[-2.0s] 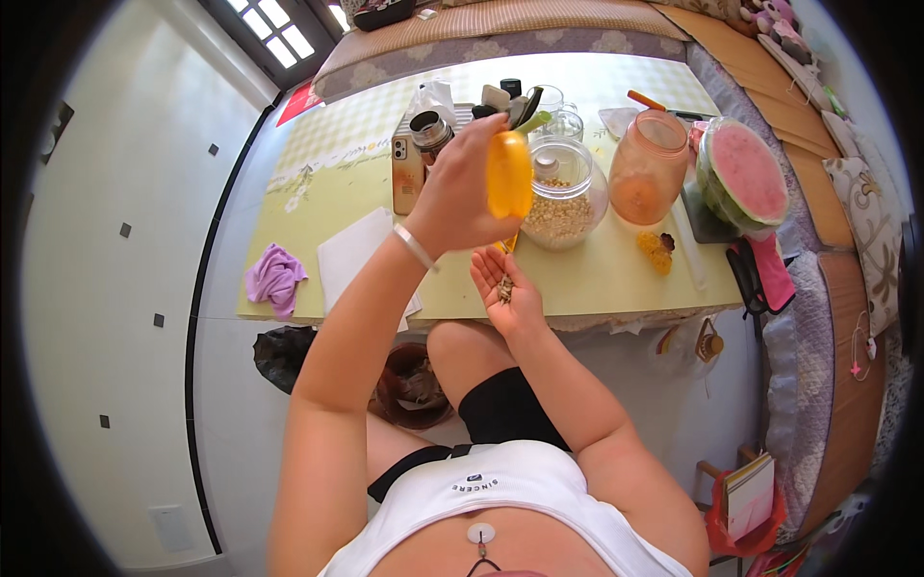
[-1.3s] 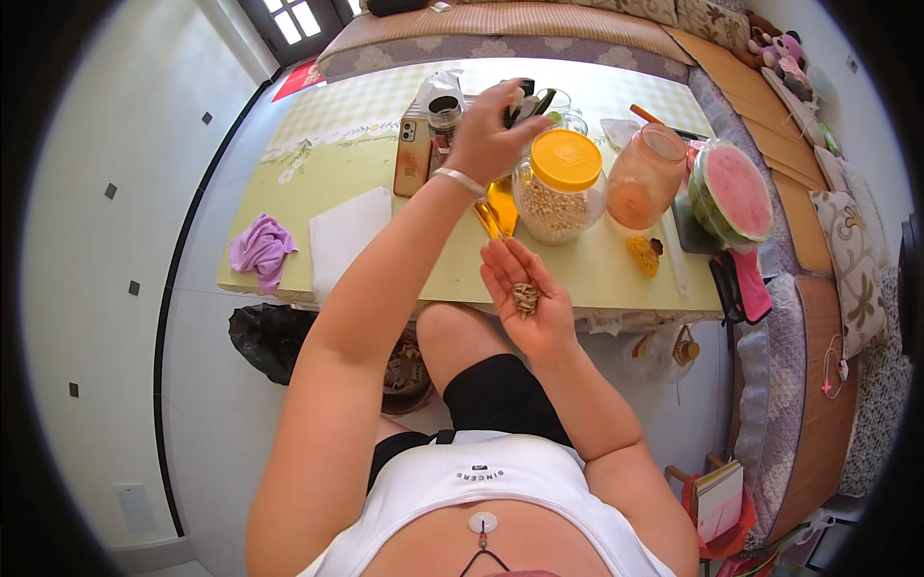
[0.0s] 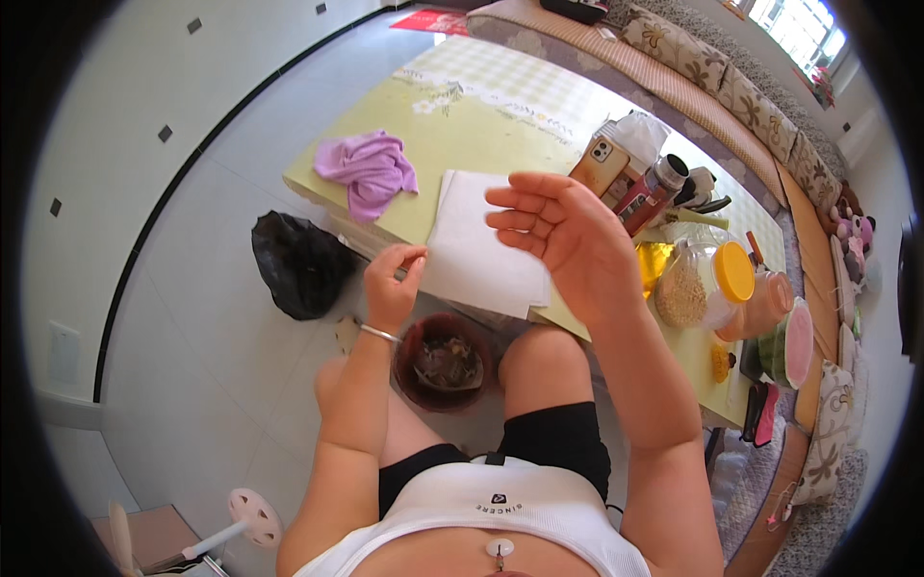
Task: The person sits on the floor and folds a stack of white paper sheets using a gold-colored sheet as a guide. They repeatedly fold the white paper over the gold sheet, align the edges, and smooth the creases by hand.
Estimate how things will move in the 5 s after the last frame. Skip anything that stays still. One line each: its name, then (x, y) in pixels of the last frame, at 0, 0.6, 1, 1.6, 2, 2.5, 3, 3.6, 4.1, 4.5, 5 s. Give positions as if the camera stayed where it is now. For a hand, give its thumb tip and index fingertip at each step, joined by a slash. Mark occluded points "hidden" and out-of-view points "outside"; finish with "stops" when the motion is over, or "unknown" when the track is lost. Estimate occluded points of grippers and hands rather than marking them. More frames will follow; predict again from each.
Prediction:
gold foil sheet with white back: (476, 245) (490, 236) (493, 232) (487, 235) (493, 228) (490, 228) (492, 230) (493, 233) (490, 236) stops
left hand: (420, 260)/(421, 252) (459, 299)/(463, 268) (466, 314)/(465, 247) (442, 247)/(433, 231) (447, 243)/(434, 219) (448, 245)/(433, 218) (448, 244)/(434, 218) (477, 253)/(478, 235) (461, 277)/(435, 232) (437, 225)/(438, 215) (443, 228)/(445, 224)
right hand: (578, 181)/(512, 176) (524, 306)/(518, 277) (551, 274)/(547, 267) (539, 245)/(544, 250) (546, 235)/(546, 240) (542, 239)/(548, 244) (541, 237)/(549, 242) (541, 231)/(547, 225) (521, 270)/(542, 233) (524, 238)/(533, 214) (537, 225)/(532, 228)

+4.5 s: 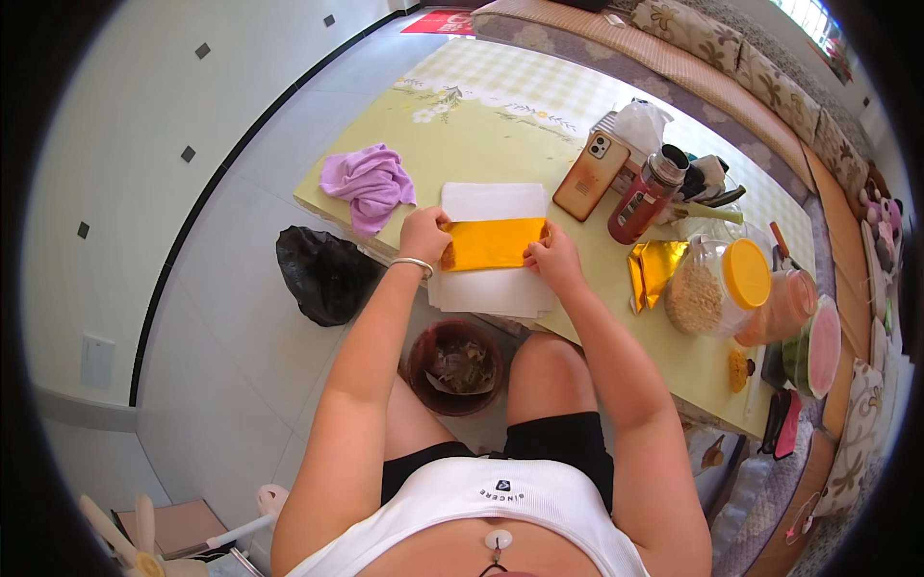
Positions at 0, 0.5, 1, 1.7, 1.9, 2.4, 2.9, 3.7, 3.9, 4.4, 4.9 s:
gold foil sheet with white back: (494, 239) (491, 244) (498, 254) (505, 253) (506, 252) (510, 251) (507, 252) (505, 252) (505, 252) (504, 253) (510, 262)
left hand: (444, 234)/(445, 224) (447, 237)/(449, 234) (456, 256)/(449, 258) (457, 264)/(444, 264) (457, 263)/(443, 265) (462, 264)/(449, 265) (460, 263)/(445, 267) (458, 263)/(445, 265) (458, 264)/(446, 267) (458, 271)/(445, 271) (459, 266)/(455, 258)
right hand: (530, 244)/(541, 218) (541, 230)/(537, 234) (545, 250)/(550, 260) (550, 278)/(556, 280) (553, 268)/(559, 269) (554, 259)/(557, 261) (556, 262)/(563, 256) (552, 262)/(558, 272) (554, 262)/(561, 269) stops

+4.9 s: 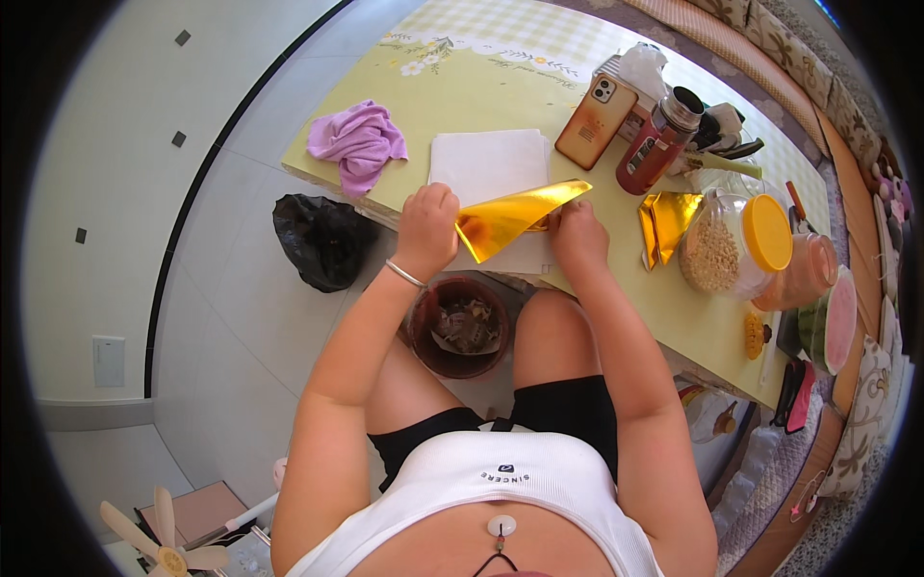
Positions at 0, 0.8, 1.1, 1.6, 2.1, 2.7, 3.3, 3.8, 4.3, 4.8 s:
gold foil sheet with white back: (511, 215) (503, 204) (503, 208) (505, 206) (510, 204) (520, 180) (514, 237) (522, 213) (518, 219) (514, 224)
left hand: (455, 221)/(451, 213) (452, 216)/(437, 168) (510, 277)/(509, 232) (511, 285)/(469, 227) (492, 239)/(481, 225) (512, 220)/(510, 220) (471, 218)/(487, 220) (502, 269)/(502, 242) (483, 279)/(492, 249) (478, 273)/(486, 252)
right hand: (556, 216)/(563, 215) (506, 258)/(507, 220) (506, 260)/(507, 220) (545, 253)/(551, 214) (560, 226)/(557, 219) (560, 223)/(560, 218) (565, 276)/(562, 214) (538, 281)/(543, 241) (560, 271)/(551, 251) (575, 246)/(557, 225)

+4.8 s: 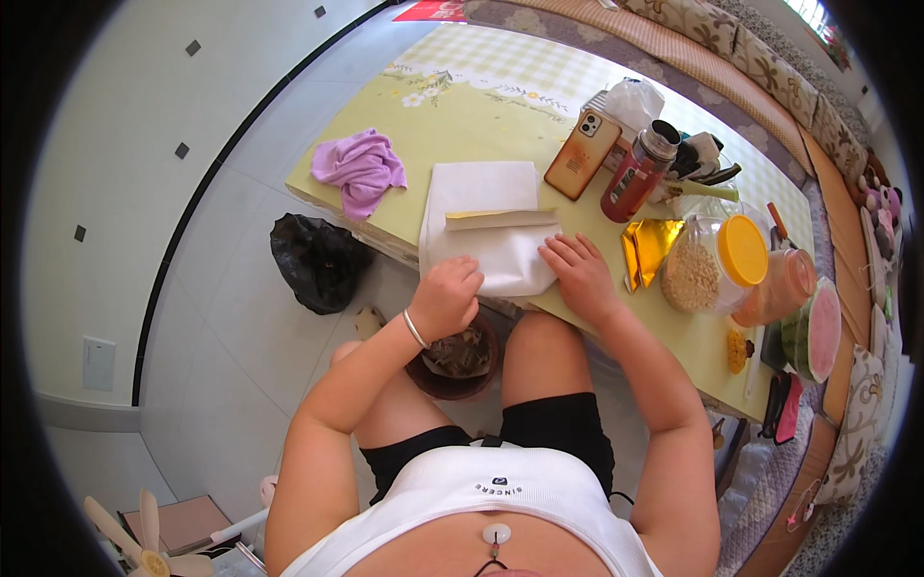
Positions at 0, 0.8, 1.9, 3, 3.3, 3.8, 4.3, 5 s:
gold foil sheet with white back: (504, 251) (492, 260) (494, 244) (496, 249) (500, 247) (510, 226) (472, 229) (473, 226)
left hand: (470, 297)/(477, 277) (469, 297)/(465, 292) (515, 303)/(503, 249) (478, 312)/(466, 252) (461, 271)/(468, 250) (471, 247)/(478, 237) (485, 253)/(481, 249) (481, 248)/(473, 257)
right hand: (561, 272)/(545, 251) (544, 292)/(526, 271) (535, 233)/(547, 237) (526, 286)/(539, 237) (549, 264)/(540, 240) (519, 251)/(518, 239) (510, 247)/(517, 244) (482, 291)/(493, 239)

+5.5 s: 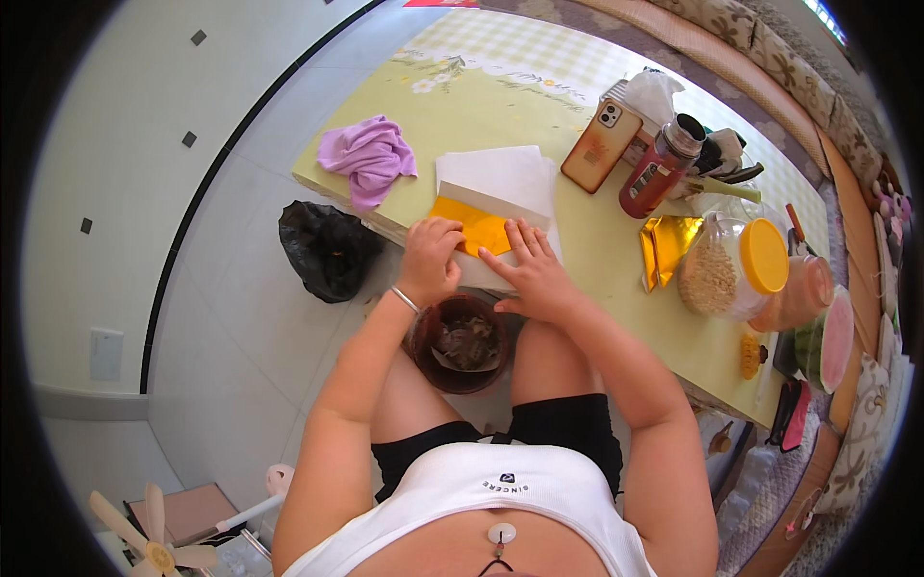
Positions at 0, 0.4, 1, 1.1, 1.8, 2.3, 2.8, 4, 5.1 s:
gold foil sheet with white back: (485, 225) (483, 233) (491, 230) (493, 230) (497, 229) (492, 233) (492, 217) (498, 198) (515, 209)
left hand: (456, 254)/(461, 242) (459, 254)/(464, 244) (462, 241)/(451, 242) (463, 239)/(451, 240) (471, 236)/(464, 229) (477, 228)/(467, 214) (488, 250)/(489, 237) (448, 214)/(449, 208) (466, 219)/(466, 212)
right hand: (497, 306)/(480, 251) (524, 267)/(515, 238) (502, 250)/(514, 251) (503, 251)/(515, 252) (505, 250)/(490, 226) (521, 238)/(506, 204) (525, 241)/(517, 215) (547, 202)/(554, 201) (524, 281)/(529, 248)

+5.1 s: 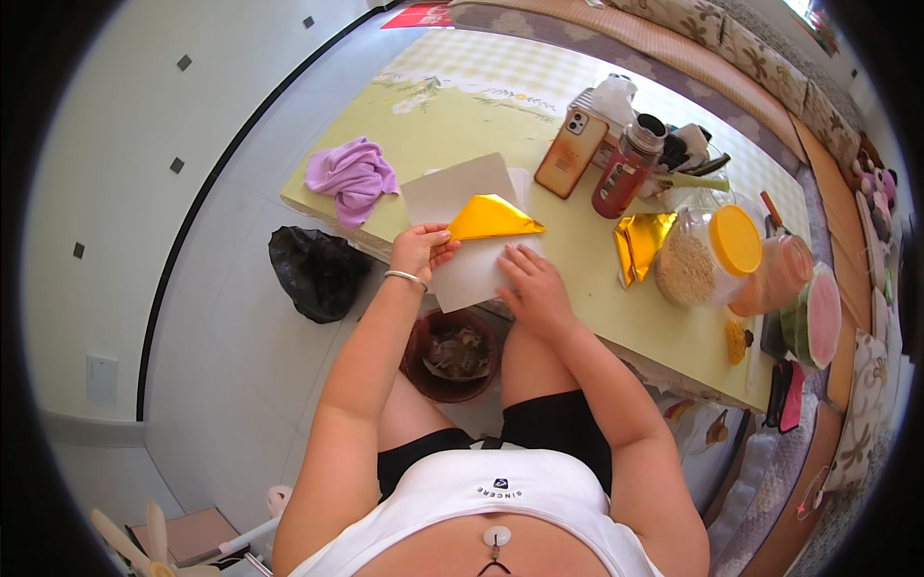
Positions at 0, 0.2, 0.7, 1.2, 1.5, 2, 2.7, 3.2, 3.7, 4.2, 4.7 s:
gold foil sheet with white back: (491, 219) (532, 223) (634, 246) (643, 242) stops
gold foil sheet with white back: (455, 193) (455, 193) (455, 193) (455, 193) (455, 193) (455, 193) (455, 227) (455, 224) (462, 225) (468, 219) (469, 220)
left hand: (445, 233)/(446, 226) (482, 240)/(482, 234) (606, 256)/(611, 259) (621, 267)/(610, 267) (467, 275)/(457, 240) (428, 290)/(446, 254) (446, 298)/(447, 258) (440, 296)/(445, 245) (433, 256)/(435, 245) (434, 235)/(422, 245) (430, 233)/(414, 219)
right hand: (504, 287)/(507, 255) (489, 293)/(495, 259) (484, 298)/(486, 250) (497, 291)/(491, 248) (501, 301)/(501, 252) (517, 290)/(514, 254) (511, 286)/(507, 259) (507, 267)/(511, 260) (529, 262)/(526, 248) (523, 235)/(537, 245) (521, 237)/(536, 228)

